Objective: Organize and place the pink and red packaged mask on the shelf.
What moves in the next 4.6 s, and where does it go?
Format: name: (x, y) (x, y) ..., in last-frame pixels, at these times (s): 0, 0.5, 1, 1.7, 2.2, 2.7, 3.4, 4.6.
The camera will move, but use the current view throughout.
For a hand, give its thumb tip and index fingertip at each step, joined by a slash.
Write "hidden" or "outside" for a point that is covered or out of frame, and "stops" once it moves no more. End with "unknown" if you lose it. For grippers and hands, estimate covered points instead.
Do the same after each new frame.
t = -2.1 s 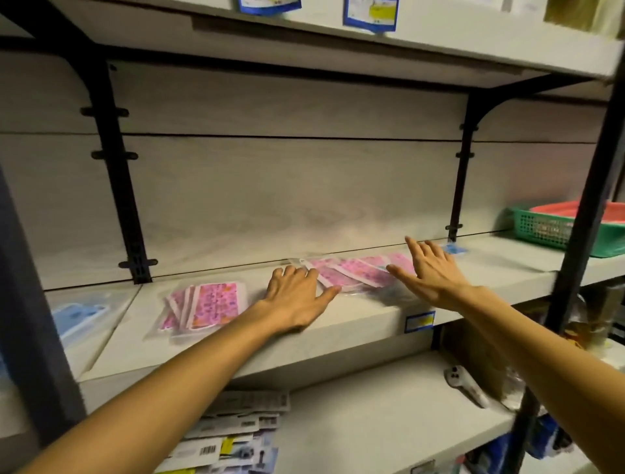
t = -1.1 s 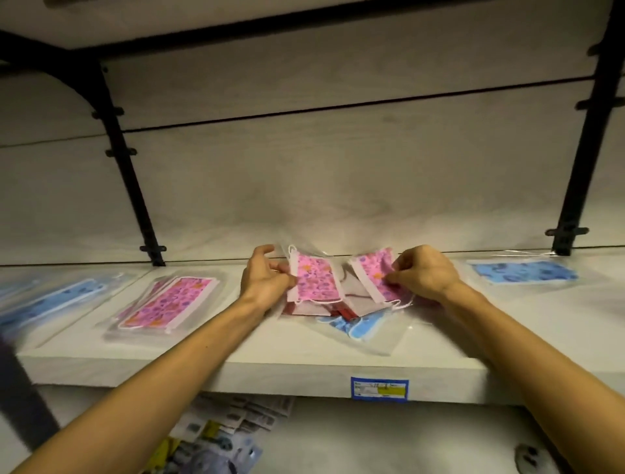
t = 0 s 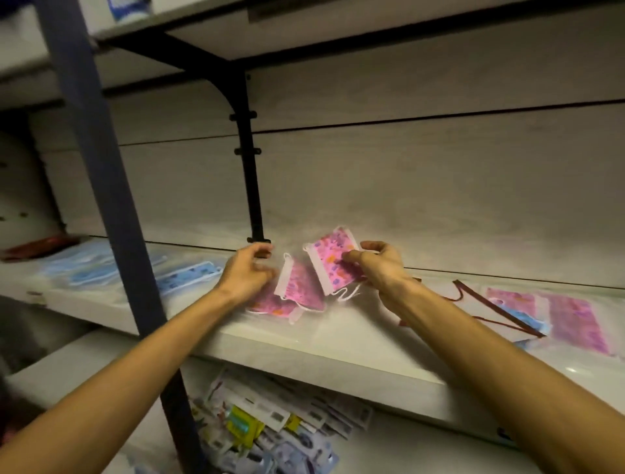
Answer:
pink patterned packaged mask: (301, 284) (275, 292) hidden hidden hidden hidden hidden hidden
pink patterned packaged mask: (336, 260) (301, 285) stops
red packaged mask: (439, 297) (439, 297) (439, 297) (434, 307) (445, 301) (457, 274) (452, 272) outside
red packaged mask: (491, 314) (491, 314) (491, 314) (476, 293) (503, 269) (507, 271) (541, 261) (12, 285)
left hand: (270, 270)/(272, 247) (262, 269)/(263, 258) (400, 285)/(387, 267) (424, 308)/(420, 295) (429, 303)/(432, 306) (432, 282)/(438, 276) (420, 266)/(425, 270) outside
right hand: (343, 258)/(358, 248) (317, 290)/(324, 271) (437, 292)/(457, 268) (477, 305)/(495, 302) (511, 274)/(507, 281) (518, 250)/(509, 266) (545, 276)/(546, 254) (7, 290)/(26, 277)

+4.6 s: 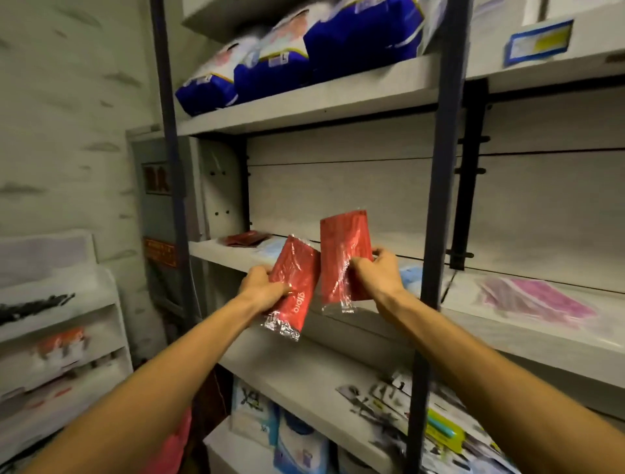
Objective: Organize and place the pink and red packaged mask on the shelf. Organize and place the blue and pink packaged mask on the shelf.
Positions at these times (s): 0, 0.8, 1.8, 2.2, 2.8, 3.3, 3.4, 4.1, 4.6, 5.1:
red packaged mask: (292, 286) (241, 234) (230, 237) (220, 233) hidden hidden hidden hidden hidden hidden
red packaged mask: (345, 258) (274, 231) (250, 239) stops
left hand: (294, 291)/(288, 280) (237, 234)/(234, 223) (236, 225)/(239, 225) (254, 240)/(257, 233) (357, 303)/(369, 286) (613, 364)/(615, 341) outside outside outside outside
right hand: (350, 260)/(356, 253) (279, 229)/(286, 229) (254, 232)/(265, 228) (267, 239)/(279, 229) (410, 306)/(424, 274) outside outside outside outside outside

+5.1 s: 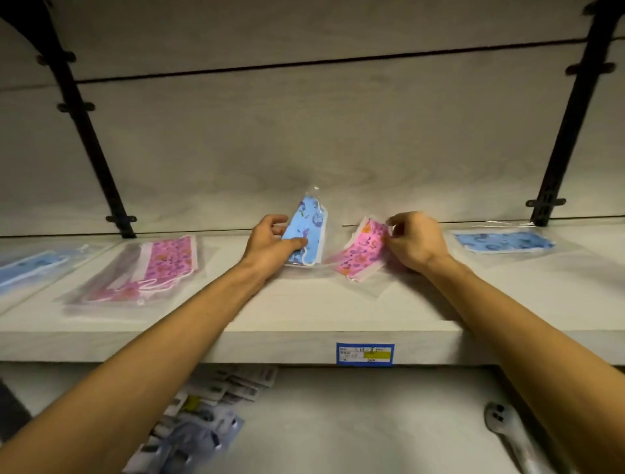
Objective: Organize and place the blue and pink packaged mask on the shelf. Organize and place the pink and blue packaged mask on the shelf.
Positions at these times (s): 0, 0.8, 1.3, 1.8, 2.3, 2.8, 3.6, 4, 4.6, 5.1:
blue patterned packaged mask: (306, 232) (130, 250) (59, 270) (55, 274) outside outside (8, 277) stops
pink patterned packaged mask: (363, 249) (221, 248) (172, 247) (152, 267) (157, 262) stops
left hand: (305, 243)/(287, 221) (96, 255)/(96, 230) (39, 281)/(9, 241) (12, 301)/(16, 269) outside outside outside outside (272, 400)/(284, 289) (425, 269)/(403, 207)
right hand: (387, 234)/(387, 229) (242, 228)/(239, 212) (185, 241)/(200, 206) (112, 264)/(134, 260) (68, 283)/(94, 260) outside/(28, 271) (33, 307)/(95, 271) (37, 336)/(107, 285) (358, 368)/(407, 295) (495, 290)/(532, 257)

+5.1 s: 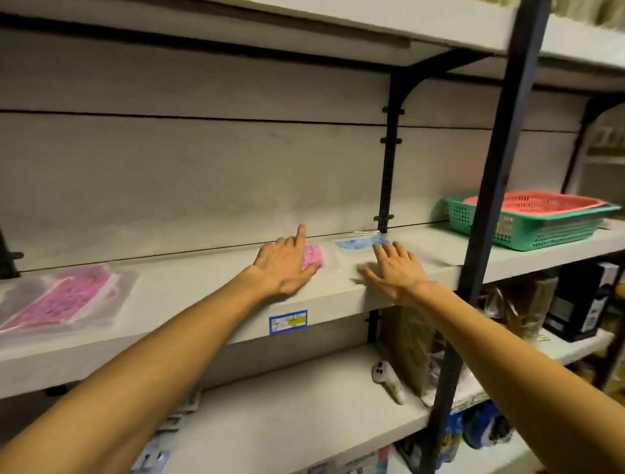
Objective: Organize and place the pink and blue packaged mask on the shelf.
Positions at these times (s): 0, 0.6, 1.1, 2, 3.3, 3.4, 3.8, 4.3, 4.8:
pink patterned packaged mask: (312, 256) (319, 251) (314, 244) (194, 281) (82, 285) (89, 284) (76, 295) stops
blue patterned packaged mask: (361, 242) (359, 243) (347, 241) (271, 266) (174, 267) (175, 267) (200, 250) (70, 287) outside
left hand: (319, 260)/(301, 222) (331, 252)/(305, 239) (314, 251)/(307, 218) (175, 278)/(140, 253) (90, 287)/(76, 270) (94, 284)/(81, 267) (82, 252)/(83, 251) outside outside
right hand: (359, 267)/(376, 246) (372, 244)/(391, 233) (376, 244)/(372, 222) (299, 250)/(306, 245) (180, 250)/(181, 240) (184, 245)/(186, 234) (202, 225)/(183, 215) (69, 257)/(47, 241) outside

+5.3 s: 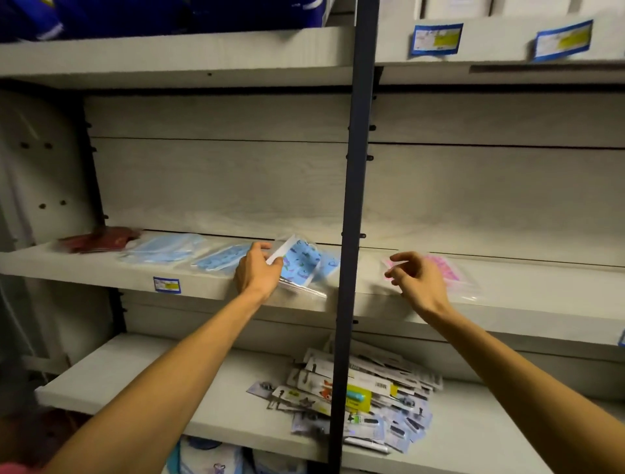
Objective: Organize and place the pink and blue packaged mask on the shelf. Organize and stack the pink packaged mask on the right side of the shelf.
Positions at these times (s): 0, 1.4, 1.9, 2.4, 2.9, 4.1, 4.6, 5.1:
pink patterned packaged mask: (441, 270) (441, 270) (441, 270) (485, 262) (567, 238) (610, 258) outside outside
stack of pink packaged masks: (437, 276) (437, 276) (437, 271) (476, 271) (549, 247) (595, 260) (605, 257) (601, 258)
left hand: (278, 257)/(268, 245) (415, 273)/(394, 254) (424, 255)/(416, 260) (471, 263)/(464, 268) (539, 255)/(540, 241) (598, 252)/(580, 252) (591, 250)/(574, 247) (576, 246)/(571, 243)
right hand: (394, 269)/(391, 259) (465, 276)/(481, 276) (465, 270)/(466, 265) (511, 268)/(509, 265) (573, 260)/(567, 254) (612, 252)/(616, 248) outside outside

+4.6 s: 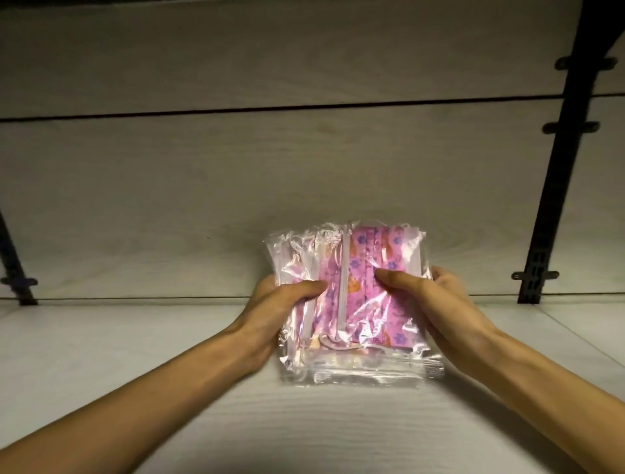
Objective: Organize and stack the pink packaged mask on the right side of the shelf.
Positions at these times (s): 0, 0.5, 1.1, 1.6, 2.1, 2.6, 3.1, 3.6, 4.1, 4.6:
pink patterned packaged mask: (381, 285) (391, 288) (397, 291) (425, 299) (396, 300) (395, 308) (412, 300) (412, 308) (409, 302) (486, 345)
stack of pink packaged masks: (352, 298) (351, 300) (350, 301) (356, 314) (350, 311) (350, 318) (352, 318) (364, 332) (369, 335) (391, 356)
left hand: (325, 289)/(323, 280) (313, 281)/(315, 273) (310, 271)/(303, 260) (289, 246)/(305, 261) (297, 244)/(303, 270) (313, 267)/(312, 265) (295, 248)/(311, 270) (298, 260)/(311, 284) (305, 265)/(320, 289) (330, 317)/(331, 293)
right hand: (377, 278)/(379, 277) (389, 280)/(391, 284) (390, 283)/(395, 283) (422, 284)/(428, 291) (395, 296)/(393, 303) (389, 302)/(384, 301) (406, 292)/(414, 289) (393, 302)/(397, 291) (409, 291)/(416, 304) (466, 335)/(484, 356)

